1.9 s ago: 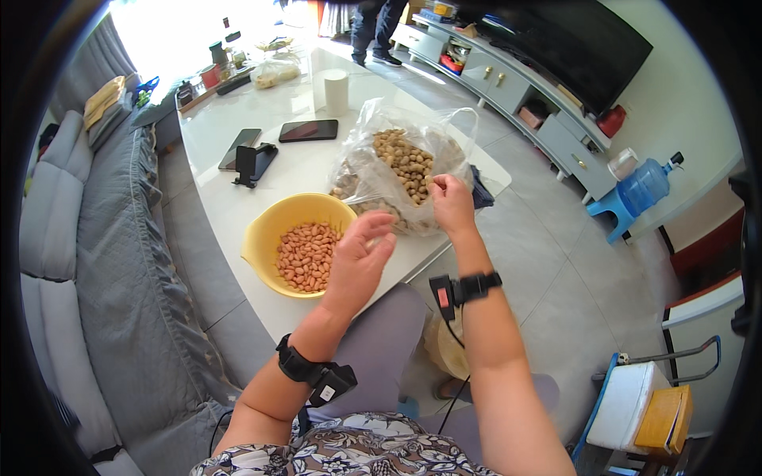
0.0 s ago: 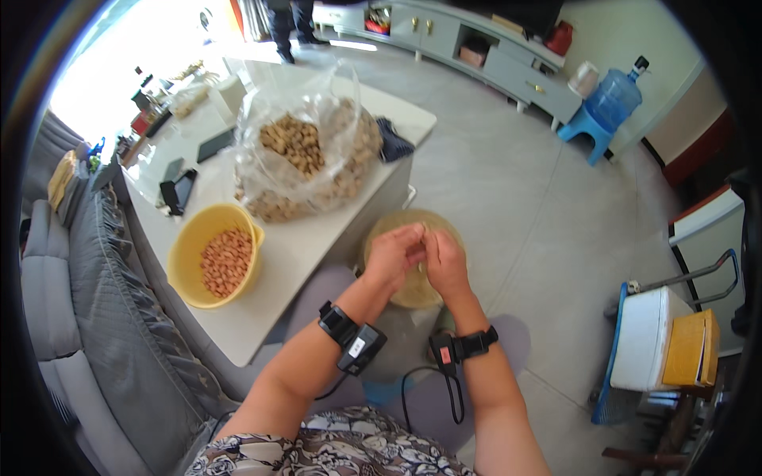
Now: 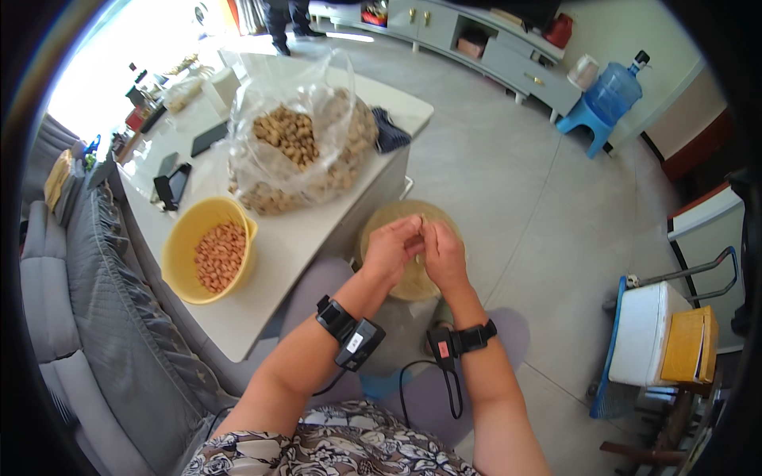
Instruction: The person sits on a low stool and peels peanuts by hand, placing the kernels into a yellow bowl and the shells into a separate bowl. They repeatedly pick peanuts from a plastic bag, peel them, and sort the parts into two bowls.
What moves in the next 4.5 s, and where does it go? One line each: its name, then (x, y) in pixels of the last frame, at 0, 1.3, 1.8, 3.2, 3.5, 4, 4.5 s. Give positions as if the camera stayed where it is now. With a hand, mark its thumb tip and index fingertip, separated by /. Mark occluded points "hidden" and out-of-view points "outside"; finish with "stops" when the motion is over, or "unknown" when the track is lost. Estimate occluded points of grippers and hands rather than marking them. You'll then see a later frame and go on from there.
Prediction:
peanut pod: hidden hidden hidden (398, 238) (403, 241) (409, 245) (415, 249)
left hand: (413, 220)/(422, 218) (401, 234)/(412, 232) (397, 236)/(405, 235) (390, 230)/(398, 249) (413, 238)/(419, 260) (412, 243)/(424, 262) (401, 236)/(415, 261)
right hand: (429, 229)/(424, 231) (434, 230)/(440, 212) (372, 180)/(372, 166) (414, 225)/(393, 229) (410, 245)/(395, 239) (415, 253)/(400, 250) (412, 252)/(405, 247)

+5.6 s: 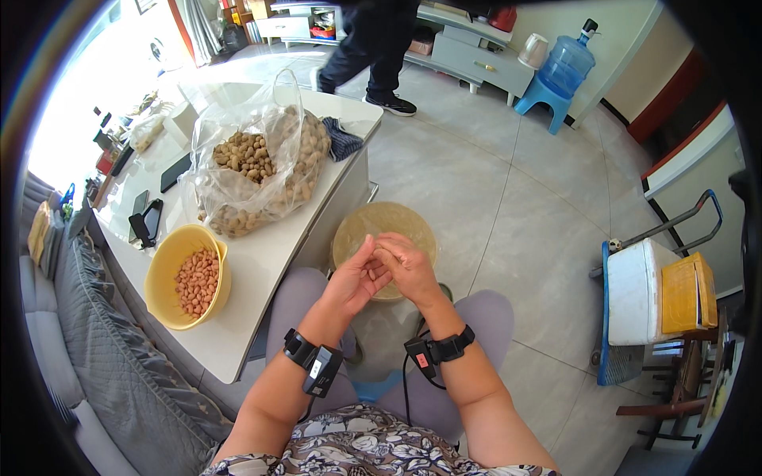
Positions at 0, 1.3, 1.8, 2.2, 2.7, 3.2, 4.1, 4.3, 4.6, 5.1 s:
peanut pod: hidden (389, 248) (380, 245) (379, 251) (378, 259) (365, 260) (377, 246) (378, 249) (382, 251) (367, 260)
left hand: (367, 237)/(382, 249) (378, 245)/(388, 243) (372, 244)/(380, 243) (378, 246)/(385, 243) (361, 241)/(382, 241) (344, 237)/(370, 236) (360, 243)/(376, 240) (364, 244)/(377, 239) (373, 249)/(384, 237) (336, 239)/(373, 231)
right hand: (377, 253)/(376, 241) (399, 234)/(383, 234) (383, 251)/(379, 239) (387, 252)/(381, 241) (392, 247)/(391, 239) (375, 263)/(370, 251) (384, 252)/(374, 238) (382, 253)/(373, 241) (385, 258)/(375, 249) (357, 270)/(355, 256)

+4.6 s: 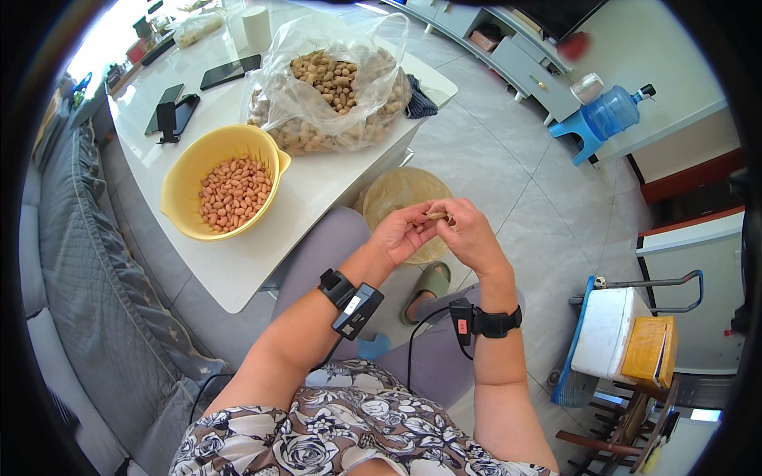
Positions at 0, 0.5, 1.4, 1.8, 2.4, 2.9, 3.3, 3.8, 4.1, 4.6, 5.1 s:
peanut pod: (437, 215) (417, 220) hidden hidden hidden hidden hidden hidden hidden hidden hidden
peanut pod: hidden hidden hidden hidden (392, 140) hidden hidden hidden hidden (442, 201) (447, 195)
left hand: (427, 210)/(438, 203) (389, 190)/(428, 195) (418, 204)/(418, 186) (349, 141)/(349, 122) (380, 140)/(385, 143) (456, 191)/(452, 202) (446, 186)/(453, 191) (445, 198)/(449, 201) (430, 197)/(436, 199) (429, 193)/(436, 189) (424, 194)/(435, 198)
right hand: (441, 223)/(435, 211) (410, 225)/(411, 212) (259, 160)/(254, 147) (341, 99)/(336, 94) (394, 147)/(391, 133) (444, 191)/(430, 199) (454, 190)/(444, 198) (442, 209)/(441, 209) (438, 211)/(437, 206) (446, 206)/(445, 198) (447, 202)/(449, 192)

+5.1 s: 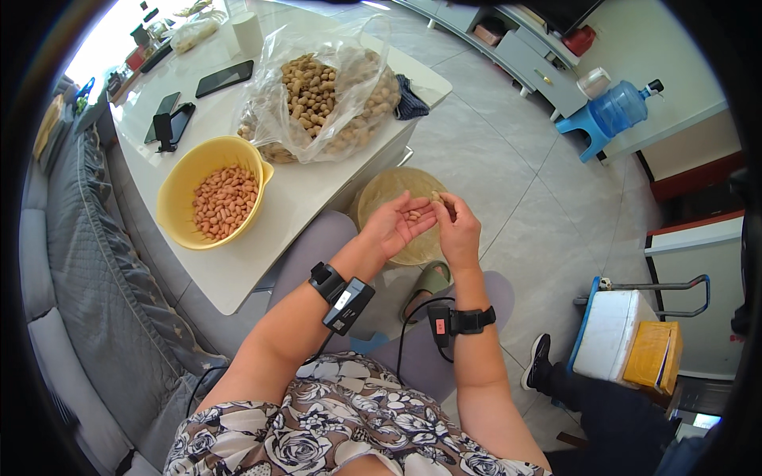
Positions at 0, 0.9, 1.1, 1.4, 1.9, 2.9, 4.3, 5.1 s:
left hand: (414, 198)/(426, 200) (237, 181)/(223, 157) (266, 172)/(256, 148) (318, 157)/(320, 156) (318, 182)/(317, 174) (423, 204)/(427, 200) (417, 206)/(425, 207) (412, 201)/(424, 199)
right hand: (436, 205)/(439, 195) (318, 112)/(325, 111) (319, 117)/(326, 117) (354, 117)/(352, 113) (329, 124)/(335, 123) (419, 209)/(413, 210) (427, 219)/(423, 218) (429, 223)/(432, 207)

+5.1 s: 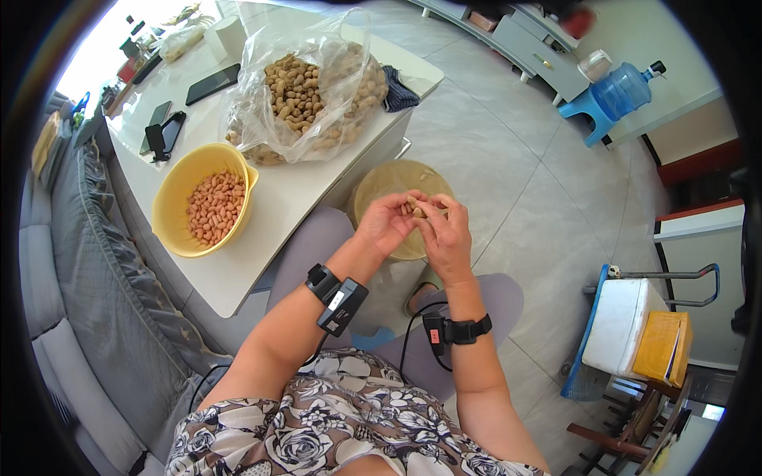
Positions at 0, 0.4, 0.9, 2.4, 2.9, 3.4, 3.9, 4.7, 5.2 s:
peanut pod: (417, 209) (433, 199) hidden hidden hidden hidden hidden hidden hidden
peanut pod: hidden hidden hidden (313, 125) (398, 183) (413, 194) (427, 204) (430, 185) (433, 182)
left hand: (405, 195)/(418, 193) (392, 194)/(420, 204) (378, 187)/(412, 197) (300, 158)/(294, 140) (392, 178)/(402, 170) (442, 207)/(446, 217) (421, 203)/(429, 198) (421, 180)/(429, 178) (418, 175)/(425, 172)
right hand: (422, 218)/(424, 201) (434, 205)/(439, 187) (399, 216)/(400, 208) (315, 129)/(321, 123) (404, 179)/(393, 177) (439, 210)/(432, 224) (422, 215)/(422, 208) (435, 184)/(433, 187) (447, 183)/(438, 175)

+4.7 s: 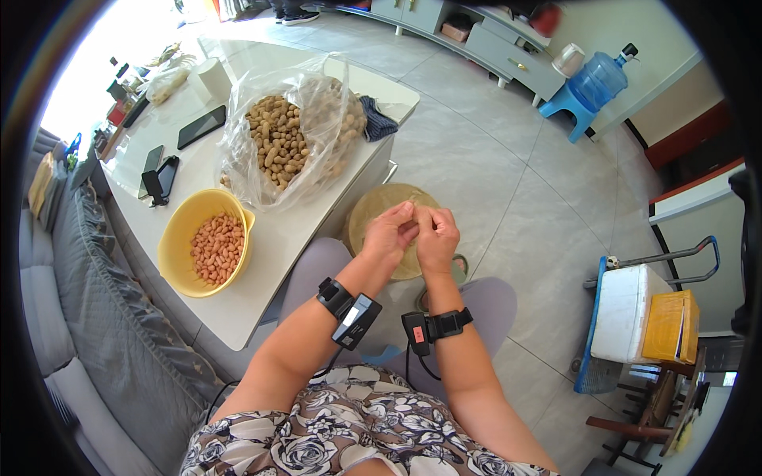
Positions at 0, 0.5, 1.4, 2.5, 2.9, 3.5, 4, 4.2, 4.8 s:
peanut pod: hidden hidden hidden hidden (297, 164) (401, 192) (405, 214) (406, 202) (411, 212)
left hand: (406, 205)/(414, 201) (403, 200)/(410, 196) (397, 205)/(405, 201) (208, 212)/(212, 202) (234, 208)/(229, 196) (385, 195)/(396, 201) (401, 205)/(416, 202) (396, 205)/(408, 197) (403, 213)/(410, 203)
right hand: (419, 207)/(418, 209) (432, 203)/(423, 197) (414, 215)/(406, 218) (295, 162)/(297, 156) (300, 164)/(299, 159) (402, 213)/(401, 206) (409, 201)/(403, 198) (405, 209)/(403, 205) (408, 216)/(408, 211)

